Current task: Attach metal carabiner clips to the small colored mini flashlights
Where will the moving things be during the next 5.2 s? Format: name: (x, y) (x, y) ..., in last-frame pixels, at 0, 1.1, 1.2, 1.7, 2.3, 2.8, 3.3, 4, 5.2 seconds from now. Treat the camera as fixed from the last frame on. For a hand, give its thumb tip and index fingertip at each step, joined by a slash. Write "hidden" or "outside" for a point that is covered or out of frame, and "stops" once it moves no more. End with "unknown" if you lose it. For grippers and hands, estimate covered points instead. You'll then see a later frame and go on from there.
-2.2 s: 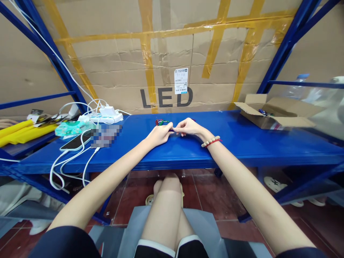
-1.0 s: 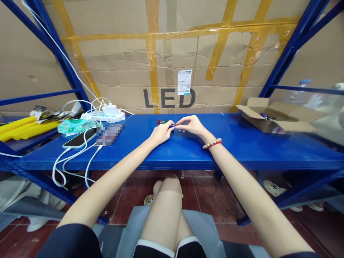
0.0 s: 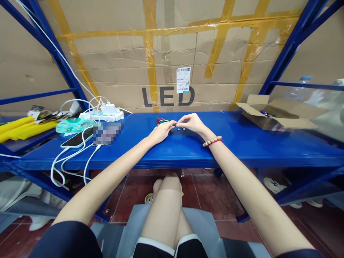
right hand: (175, 125)/(177, 125) (175, 127)/(177, 128) (174, 127)/(177, 130) (173, 128)/(180, 133) (173, 125)/(177, 127) (174, 123)/(175, 121) (174, 124)/(175, 122) (174, 124)/(175, 123) (174, 126)/(178, 129)

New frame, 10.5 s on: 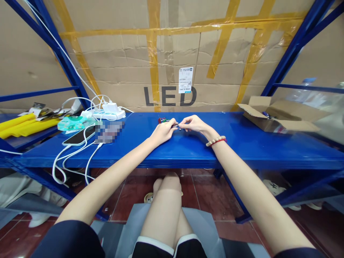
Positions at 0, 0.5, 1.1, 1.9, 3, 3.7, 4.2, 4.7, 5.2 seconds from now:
purple mini flashlight: (175, 126) (175, 124) (172, 122) (173, 125) (173, 124) (170, 121) stops
left hand: (176, 128)/(177, 127) (175, 126)/(179, 124) (173, 123)/(176, 122) (176, 126)/(176, 127) (176, 126)/(176, 125) (174, 123)/(174, 121) (173, 122)/(172, 120) (172, 120)/(174, 123) (173, 120)/(174, 123)
right hand: (177, 127)/(180, 128) (175, 124)/(181, 127) (176, 123)/(176, 120) (176, 125)/(178, 125) (177, 124)/(176, 124) (188, 116)/(189, 118) (188, 128)/(193, 127) (189, 128)/(190, 125) (191, 128)/(190, 125)

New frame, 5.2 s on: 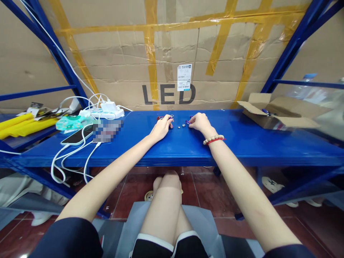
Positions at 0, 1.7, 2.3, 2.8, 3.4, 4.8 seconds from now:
purple mini flashlight: (169, 118) (165, 119) (166, 119) (170, 118) (170, 117) (155, 120)
purple metal carabiner clip: (191, 121) hidden (175, 126) (180, 115) (178, 116) hidden
left hand: (172, 119)/(173, 122) (170, 121)/(166, 121) (170, 120)/(167, 121) (173, 116)/(171, 122) (171, 114)/(171, 122) (153, 127)/(153, 116)

